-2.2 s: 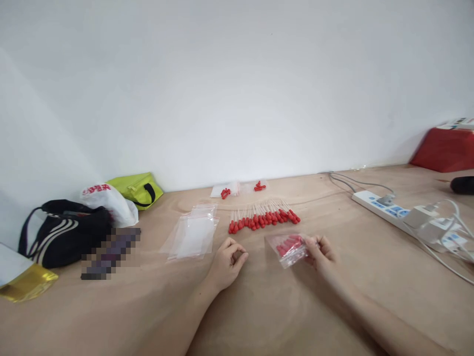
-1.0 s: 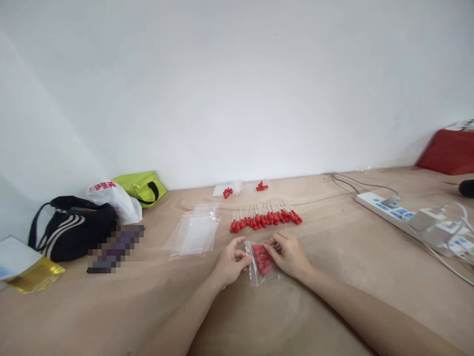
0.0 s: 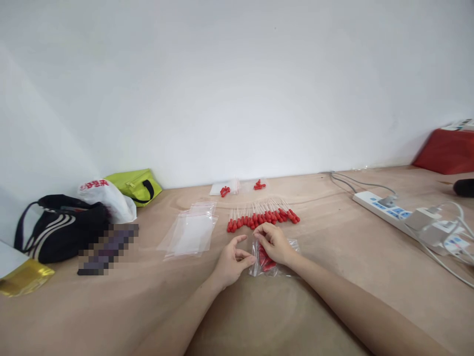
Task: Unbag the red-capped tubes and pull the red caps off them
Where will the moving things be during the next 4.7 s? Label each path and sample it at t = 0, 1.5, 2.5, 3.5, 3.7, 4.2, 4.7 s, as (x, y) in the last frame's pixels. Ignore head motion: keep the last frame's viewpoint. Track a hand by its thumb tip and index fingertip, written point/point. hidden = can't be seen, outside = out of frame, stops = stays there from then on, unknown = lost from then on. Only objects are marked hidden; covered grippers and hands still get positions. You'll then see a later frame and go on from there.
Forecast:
clear zip bag: (273, 263) (274, 274) (273, 280) (273, 284) (269, 279) (261, 264) (260, 260)
bunch of red-capped tubes: (267, 260) (261, 264) (260, 268) (257, 270) (255, 264) (252, 261) (251, 257)
left hand: (258, 259)/(247, 238) (252, 256)/(245, 242) (252, 254)/(249, 243) (249, 252)/(240, 245) (244, 250)/(247, 250) (243, 265)/(247, 253) (247, 269)/(243, 256)
right hand: (257, 236)/(255, 237) (253, 243)/(255, 250) (252, 247)/(251, 253) (252, 254)/(251, 260) (256, 257)/(251, 253) (273, 270)/(270, 257) (273, 254)/(278, 253)

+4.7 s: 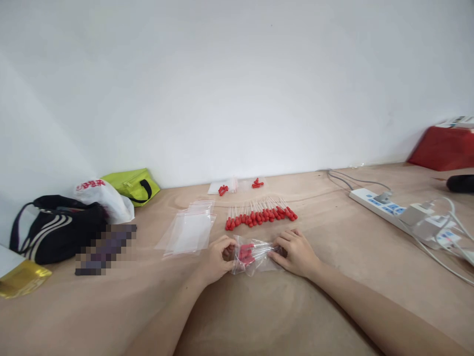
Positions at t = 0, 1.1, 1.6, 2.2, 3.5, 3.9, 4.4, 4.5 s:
bunch of red-capped tubes: (249, 254) (245, 249) (245, 251) (229, 253) hidden hidden (243, 215) (243, 215)
left hand: (245, 266)/(241, 254) (246, 256)/(246, 252) (247, 258)/(249, 251) (228, 257)/(233, 255) (250, 208)/(246, 208) (251, 211)/(248, 210) (247, 226)/(244, 227) (253, 243)/(246, 238)
right hand: (271, 251)/(275, 251) (269, 254)/(273, 249) (269, 255)/(271, 248) (271, 253)/(274, 243) (282, 248)/(283, 240) (282, 249)/(283, 240) (281, 252)/(281, 243) (279, 255)/(277, 243)

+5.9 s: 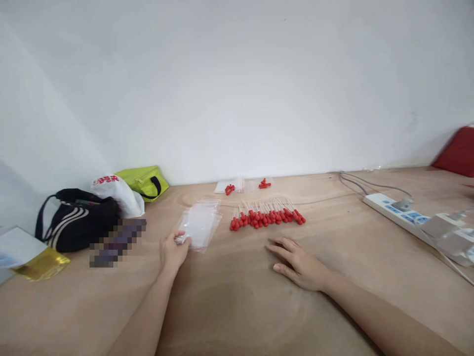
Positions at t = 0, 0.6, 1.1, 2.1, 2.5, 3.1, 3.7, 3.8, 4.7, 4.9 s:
red cap: hidden hidden (241, 220) (255, 240) (256, 243) (253, 247) (193, 227) (194, 229) (197, 234) (197, 234)
clear tube: hidden hidden (242, 208) (266, 239) (264, 243) (263, 246) (273, 228) (274, 230) hidden hidden
left hand: (189, 235)/(184, 232) (241, 260)/(242, 246) (245, 217)/(240, 216) (250, 243)/(252, 241) (259, 244)/(259, 246) (253, 244)/(251, 251) (196, 225)/(197, 219) (197, 228)/(197, 221) (234, 221)/(231, 226) (226, 219)/(227, 222)
right hand: (276, 268)/(266, 248) (273, 266)/(266, 244) (262, 249)/(257, 241) (267, 241)/(262, 238) (267, 244)/(264, 245) (270, 246)/(270, 251) (279, 236)/(271, 232) (280, 235)/(272, 235) (274, 237)/(271, 234) (275, 236)/(273, 232)

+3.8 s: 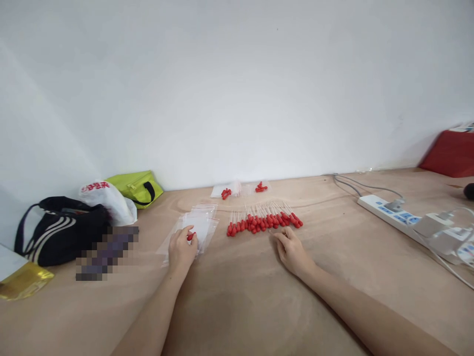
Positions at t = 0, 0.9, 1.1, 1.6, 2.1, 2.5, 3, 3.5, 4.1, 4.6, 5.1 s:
red cap: (230, 232) (229, 231) (226, 229) (253, 252) (253, 258) (253, 260) (220, 233) (199, 238) stops
clear tube: hidden (230, 217) (229, 214) (263, 251) (261, 259) (261, 260) (278, 233) (274, 237) (272, 241) stops
red cap: hidden hidden hidden hidden hidden hidden (229, 233) (229, 233) (229, 231) (240, 244) (251, 254)
clear tube: hidden hidden hidden hidden hidden hidden hidden hidden (229, 217) (253, 229) (261, 253)
left hand: (193, 235)/(193, 228) (231, 227)/(228, 231) (224, 225)/(224, 228) (246, 252)/(246, 256) (255, 259)/(253, 262) (252, 260)/(252, 269) (216, 237)/(221, 232) (201, 236)/(197, 230) (229, 233)/(226, 234) (236, 248)/(237, 247) (254, 258)/(256, 249)
right hand: (278, 240)/(271, 240) (272, 242)/(270, 239) (273, 241)/(272, 237) (267, 253)/(263, 246) (266, 256)/(266, 259) (268, 260)/(269, 264) (285, 237)/(280, 238) (276, 241)/(276, 241) (273, 240)/(275, 243) (273, 243)/(275, 224) (266, 253)/(262, 253)

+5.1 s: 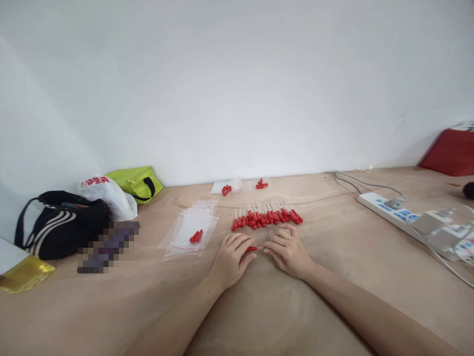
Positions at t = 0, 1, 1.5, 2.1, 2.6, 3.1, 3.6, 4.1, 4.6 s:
red cap: (251, 249) (201, 229) hidden hidden (221, 225) stops
clear tube: (261, 248) (280, 232) hidden hidden hidden hidden hidden hidden hidden
red cap: (234, 227) (234, 227) (234, 227) (242, 216) (251, 251) (250, 256) (246, 254) (203, 229) hidden
clear tube: hidden hidden (235, 213) (243, 202) (263, 251) (259, 256) (258, 256) (270, 233) hidden
left hand: (254, 254)/(256, 244) (202, 230)/(204, 222) (239, 227)/(236, 226) (239, 217)/(238, 221) (246, 251)/(246, 252) (251, 255)/(249, 258) (240, 252)/(241, 258) (205, 230)/(206, 222) (231, 239)/(233, 236)
right hand: (266, 249)/(262, 248) (288, 237)/(282, 234) (275, 240)/(275, 237) (277, 237)/(276, 232) (269, 252)/(263, 243) (267, 257)/(264, 257) (273, 255)/(270, 258) (274, 236)/(269, 238) (261, 250)/(261, 241)

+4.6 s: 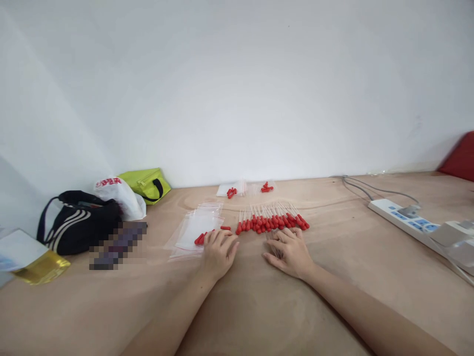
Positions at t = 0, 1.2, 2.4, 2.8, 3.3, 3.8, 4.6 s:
red cap: (238, 230) (251, 247) (255, 263) (239, 256) (215, 231) (217, 232) (221, 233)
clear tube: (240, 217) (269, 247) (263, 263) (270, 254) (277, 238) hidden hidden
red cap: hidden (239, 231) (239, 231) (239, 231) (239, 231) (239, 230) (254, 248)
clear tube: hidden hidden hidden hidden hidden (241, 216) (266, 242)
left hand: (236, 242)/(238, 239) (243, 250)/(244, 242) (251, 262)/(250, 271) (236, 257)/(238, 265) (216, 233)/(218, 227) (243, 231)/(238, 230) (249, 250)/(251, 249)
right hand: (266, 254)/(266, 245) (271, 248)/(270, 226) (269, 263)/(269, 265) (277, 256)/(275, 259) (281, 239)/(277, 239) (265, 259)/(269, 242) (272, 250)/(269, 229)

